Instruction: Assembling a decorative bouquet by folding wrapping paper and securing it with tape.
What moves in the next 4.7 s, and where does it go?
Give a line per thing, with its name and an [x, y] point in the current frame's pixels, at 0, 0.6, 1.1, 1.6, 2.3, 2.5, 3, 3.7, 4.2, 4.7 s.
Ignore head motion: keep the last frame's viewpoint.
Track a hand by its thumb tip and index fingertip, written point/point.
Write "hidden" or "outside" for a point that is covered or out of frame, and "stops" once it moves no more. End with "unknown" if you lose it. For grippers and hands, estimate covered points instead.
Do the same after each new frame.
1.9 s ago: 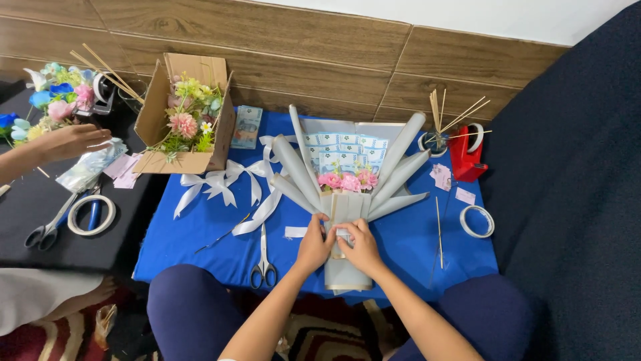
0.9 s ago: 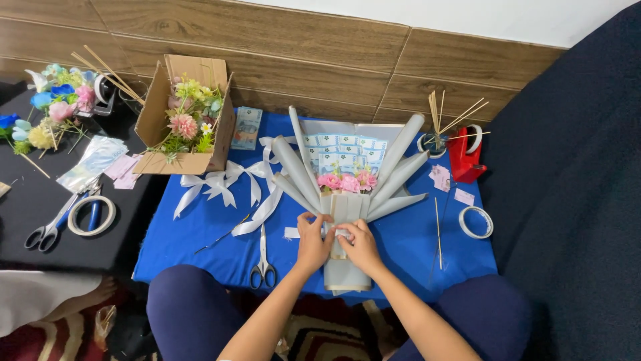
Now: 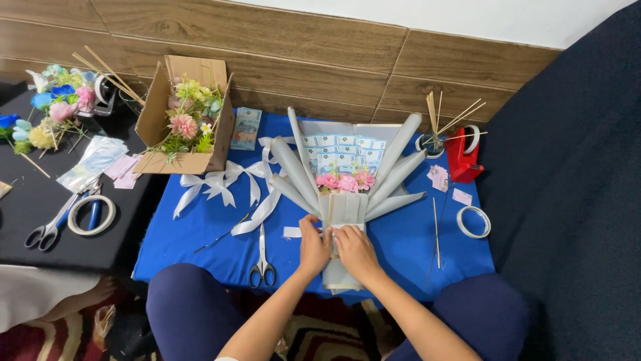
white ribbon strip: [335, 227] [325, 232] [326, 231] [322, 233] [332, 229] [333, 229] [346, 227] stops
left hand: [328, 229]/[317, 219] [305, 240]/[297, 229] [303, 233]/[298, 234] [297, 233]/[291, 234] [317, 222]/[313, 231] [324, 221]/[320, 232] [341, 224]/[336, 231] stops

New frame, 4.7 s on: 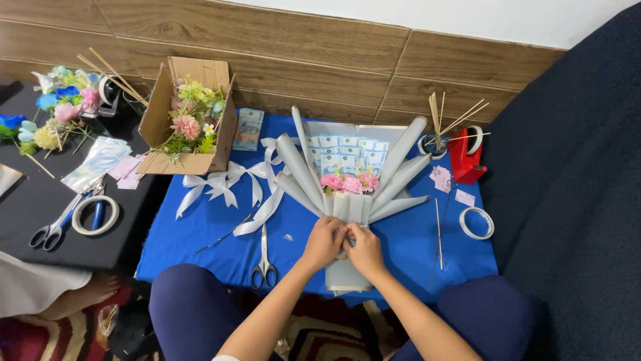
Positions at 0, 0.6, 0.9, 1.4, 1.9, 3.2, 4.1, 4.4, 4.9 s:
left hand: [345, 228]/[341, 234] [346, 228]/[342, 235] [346, 228]/[342, 234] [343, 229]/[341, 233] [330, 234]/[336, 227] [336, 232]/[335, 234] stops

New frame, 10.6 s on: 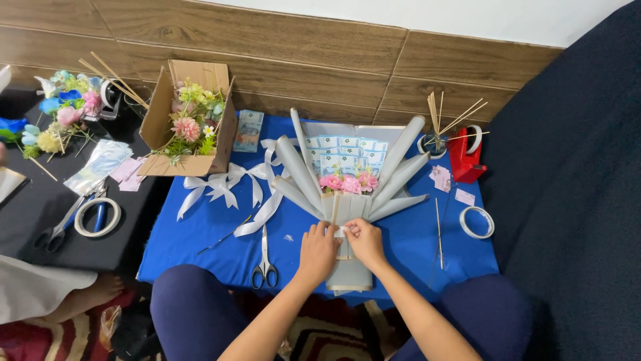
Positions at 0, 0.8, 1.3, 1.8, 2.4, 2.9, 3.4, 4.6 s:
white ribbon strip: [340, 232] [342, 231] [342, 229] [342, 229] [347, 230] stops
right hand: [346, 230]/[346, 226] [346, 231]/[347, 229] [347, 233]/[344, 229] [346, 233]/[346, 228] [357, 228]/[354, 221] [450, 177]/[459, 169] [486, 170]/[486, 166] [475, 162]/[474, 162]

